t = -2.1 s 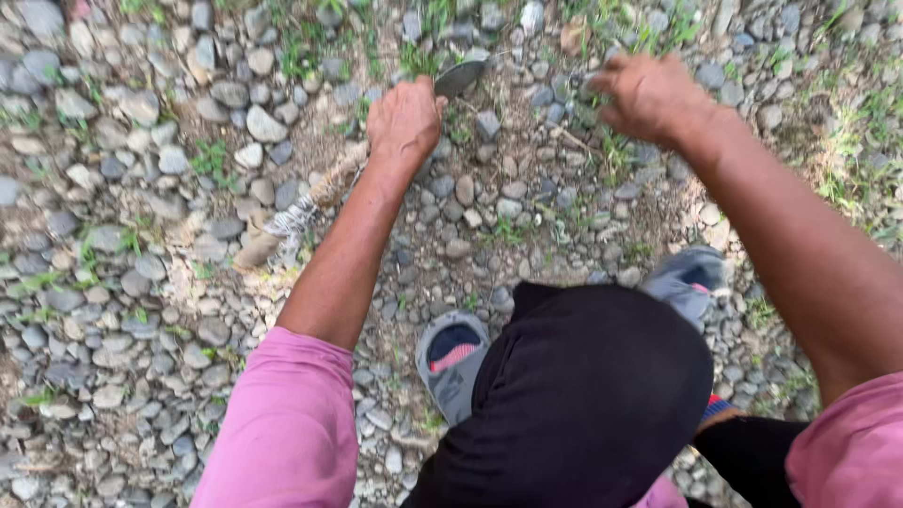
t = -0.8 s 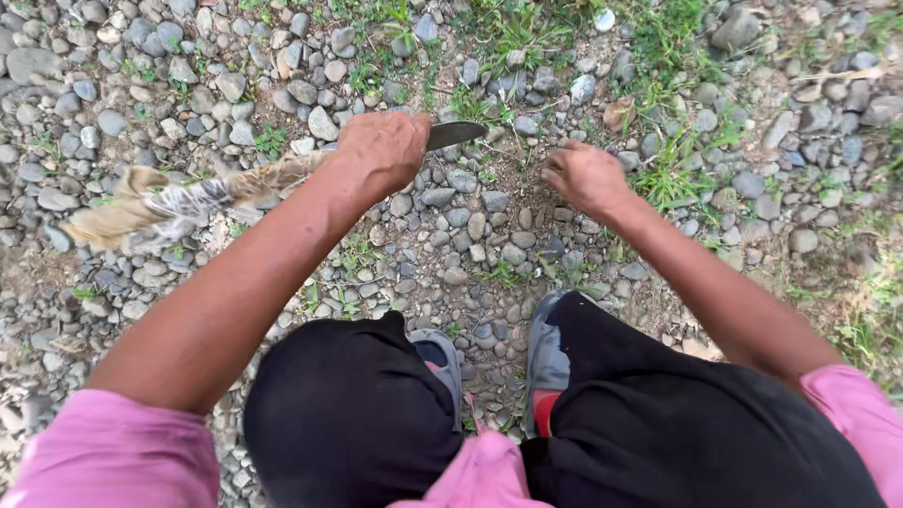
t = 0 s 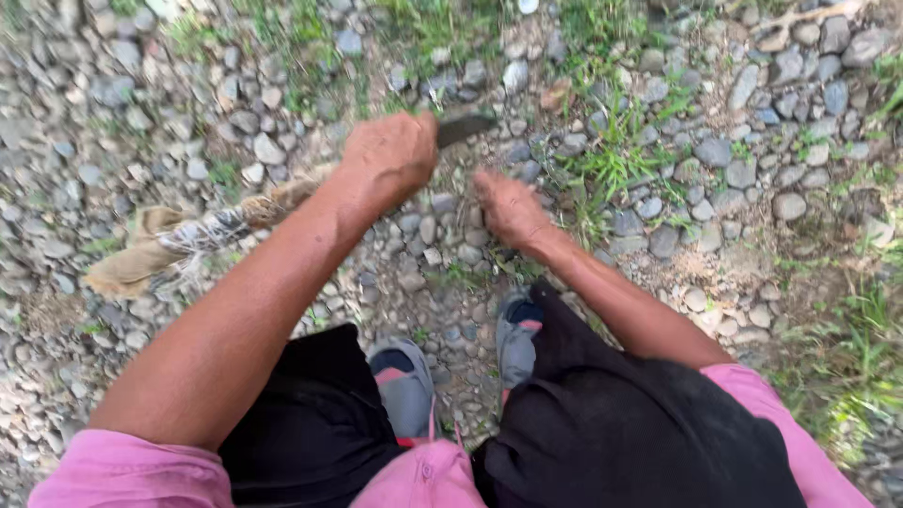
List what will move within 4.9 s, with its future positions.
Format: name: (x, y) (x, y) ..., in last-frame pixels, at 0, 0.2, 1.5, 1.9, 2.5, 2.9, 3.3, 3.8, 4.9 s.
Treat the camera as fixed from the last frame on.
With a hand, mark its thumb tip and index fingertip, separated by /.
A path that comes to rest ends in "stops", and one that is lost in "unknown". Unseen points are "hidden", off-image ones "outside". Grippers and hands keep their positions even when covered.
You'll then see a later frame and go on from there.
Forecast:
machete with cloth-wrapped handle: (313, 190) (317, 206) (536, 187) (504, 95) (452, 126) (439, 122) (457, 134) (454, 153) (452, 173)
small leafy weed sprig: hidden hidden (673, 196) (673, 196) (673, 196) (673, 196) (682, 148) (673, 145) (681, 144)
left hand: (421, 136)/(416, 139) (425, 140)/(417, 146) (616, 189)/(636, 182) (600, 79)/(602, 78) (544, 129)/(546, 129) (538, 118)/(539, 115) (542, 132)/(534, 129) (537, 140)/(524, 145) (545, 157)/(531, 146)
right hand: (491, 192)/(486, 187) (627, 128)/(626, 119) (740, 243)/(728, 246) (683, 213)/(707, 194) (675, 219)/(673, 231) (724, 219)/(761, 212) (674, 175)/(680, 162) (672, 162)/(681, 153) (663, 171)/(679, 166)

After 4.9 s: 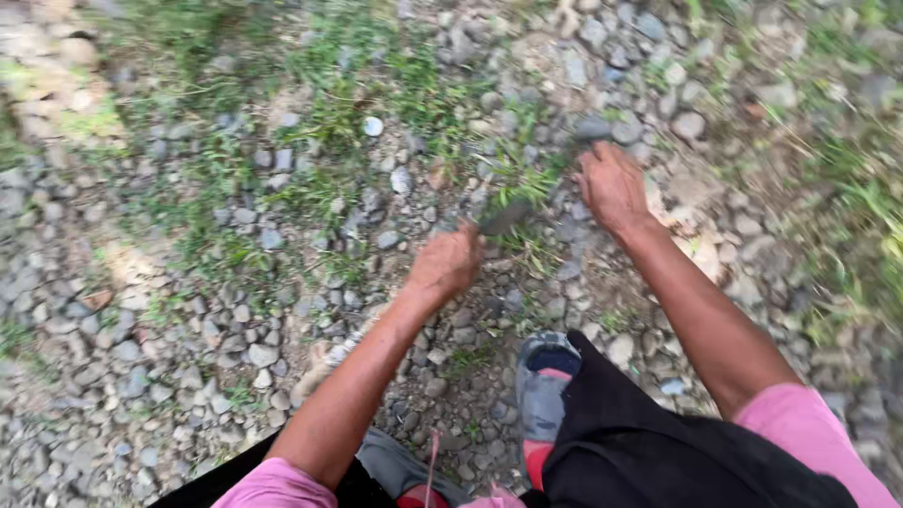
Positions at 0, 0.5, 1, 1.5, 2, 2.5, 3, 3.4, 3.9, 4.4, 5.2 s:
machete with cloth-wrapped handle: (420, 289) (423, 294) (439, 284) (429, 276) (422, 270) (419, 280) (417, 276) (419, 247) (432, 256) (419, 243) (370, 276)
small leafy weed sprig: (576, 152) (573, 159) (565, 155) (579, 97) hidden hidden hidden hidden hidden hidden hidden
left hand: (476, 235)/(464, 232) (486, 249)/(475, 247) (491, 246)/(481, 248) (484, 241)/(472, 241) (477, 225)/(463, 231) (475, 231)/(461, 235) (475, 227)/(464, 231) (469, 193)/(450, 176) (475, 196)/(467, 192) (456, 190)/(447, 187) (431, 226)/(422, 221)
right hand: (576, 180)/(584, 170) (601, 178)/(595, 169) (576, 174)/(587, 159) (596, 99)/(590, 93) (626, 107)/(620, 86) (632, 84)/(625, 82) (674, 109)/(681, 122) (781, 163)/(802, 157) (566, 97)/(571, 84) (557, 136)/(561, 108) (638, 165)/(645, 136)

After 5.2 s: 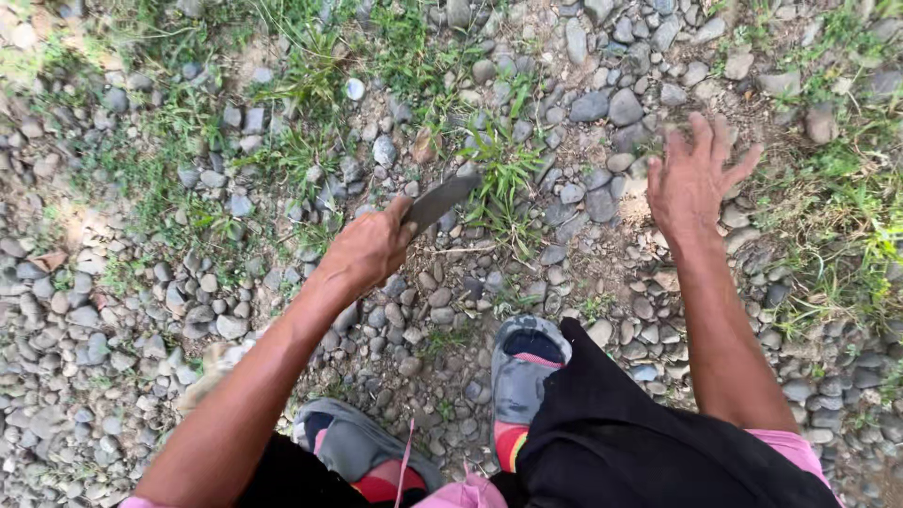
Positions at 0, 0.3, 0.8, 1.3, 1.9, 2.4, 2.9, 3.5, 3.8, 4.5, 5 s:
machete with cloth-wrapped handle: (343, 275) (377, 280) (389, 254) (397, 293) (424, 304) (442, 312) (425, 295) (428, 305) (423, 303) (413, 302) (425, 285)
broad-bladed grass tuft: (505, 167) (505, 167) (493, 178) (499, 168) (493, 169) (495, 176) (506, 171) (500, 195) (517, 178) (522, 168) (517, 163)
left hand: (410, 223)/(401, 216) (432, 235)/(421, 224) (434, 174)/(422, 161) (442, 237)/(439, 239) (461, 232)/(454, 235) (478, 240)/(478, 251) (467, 241)/(451, 240) (457, 254)/(463, 240) (456, 250)/(459, 247) (449, 248)/(440, 251) (464, 235)/(455, 244)
right hand: (637, 161)/(647, 129) (516, 198)/(507, 154) (505, 189)/(503, 141) (511, 163)/(507, 158) (505, 174)/(506, 157) (503, 192)/(504, 176) (509, 176)/(512, 169) (517, 215)/(495, 200) (530, 181)/(531, 170) (518, 179)/(528, 182) (518, 175)/(529, 185)

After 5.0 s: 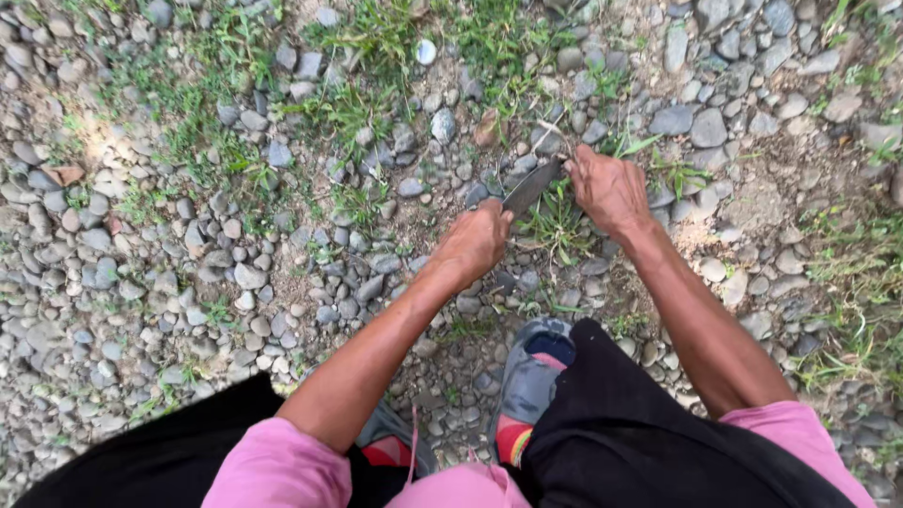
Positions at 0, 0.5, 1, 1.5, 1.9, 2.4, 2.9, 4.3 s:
machete with cloth-wrapped handle: (457, 261) (436, 223) (420, 234) (407, 185) (417, 224) (467, 280) (517, 298) (397, 266)
broad-bladed grass tuft: (593, 152) (599, 160) (601, 167) (590, 167) (595, 162) (589, 181) (639, 196) (729, 252)
left hand: (508, 217)/(495, 225) (505, 186)/(490, 193) (497, 199)/(478, 204) (502, 175)/(478, 175) (489, 201)/(470, 194) (516, 223)/(515, 247) (582, 275)/(566, 275) (450, 224)/(438, 231)
right hand: (574, 163)/(583, 176) (570, 167)/(585, 170) (571, 167)/(583, 176) (565, 168)/(576, 162) (565, 167)/(581, 177) (577, 172)/(590, 173) (622, 190)/(636, 188) (634, 144)/(657, 153)

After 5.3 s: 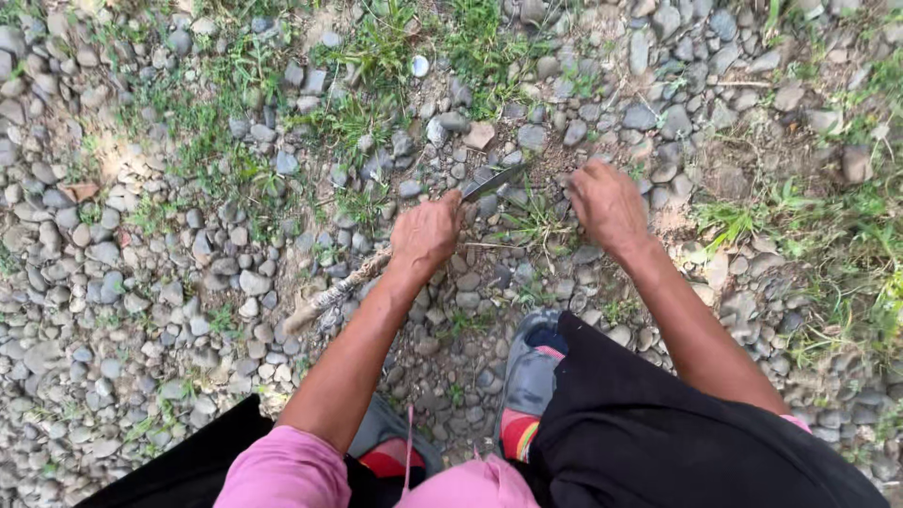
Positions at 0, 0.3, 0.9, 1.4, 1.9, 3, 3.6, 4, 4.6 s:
machete with cloth-wrapped handle: (406, 244) (371, 246) (414, 264) (413, 261) (411, 271) (349, 259) (174, 329) (191, 366) (220, 335)
left hand: (462, 205)/(451, 208) (413, 189)/(407, 207) (465, 217)/(452, 243) (474, 216)/(457, 233) (484, 234)/(464, 240) (401, 189)/(390, 199) (274, 264)/(256, 275) (230, 314)/(242, 303) (242, 279)/(245, 263)
right hand: (568, 189)/(576, 184) (534, 185)/(533, 164) (527, 173)/(527, 163) (526, 173)/(532, 163) (537, 163)/(537, 153) (566, 252)/(555, 242) (379, 249)/(357, 230) (437, 191)/(450, 196) (425, 233)/(401, 205)

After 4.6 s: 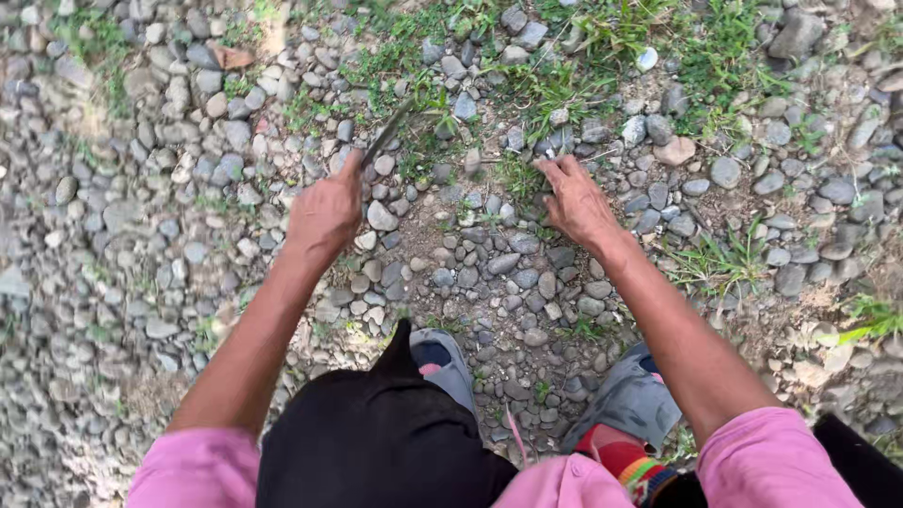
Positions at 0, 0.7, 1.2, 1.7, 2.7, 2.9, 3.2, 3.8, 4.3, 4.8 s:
machete with cloth-wrapped handle: (322, 226) (391, 239) (366, 250) (360, 250) (379, 274) (380, 275) (423, 270) (393, 251) (417, 261) (373, 253)
small thin grass tuft: (518, 176) (518, 176) (518, 176) (505, 175) (523, 176) (522, 175) (532, 174) (512, 187) (526, 178) (581, 163)
left hand: (366, 177)/(368, 164) (425, 200)/(430, 209) (431, 209)/(414, 221) (432, 219)/(408, 241) (434, 233)/(424, 234) (444, 235)/(431, 243) (466, 231)/(461, 238) (469, 213)/(448, 225) (478, 224)/(462, 242) (450, 210)/(431, 226)
right hand: (548, 202)/(536, 165) (525, 224)/(539, 193) (515, 215)/(522, 189) (508, 206)/(512, 199) (527, 194)/(533, 191) (528, 194)/(535, 191) (558, 176)/(566, 169) (524, 205)/(523, 186) (535, 194)/(537, 188) (580, 170)/(586, 167)

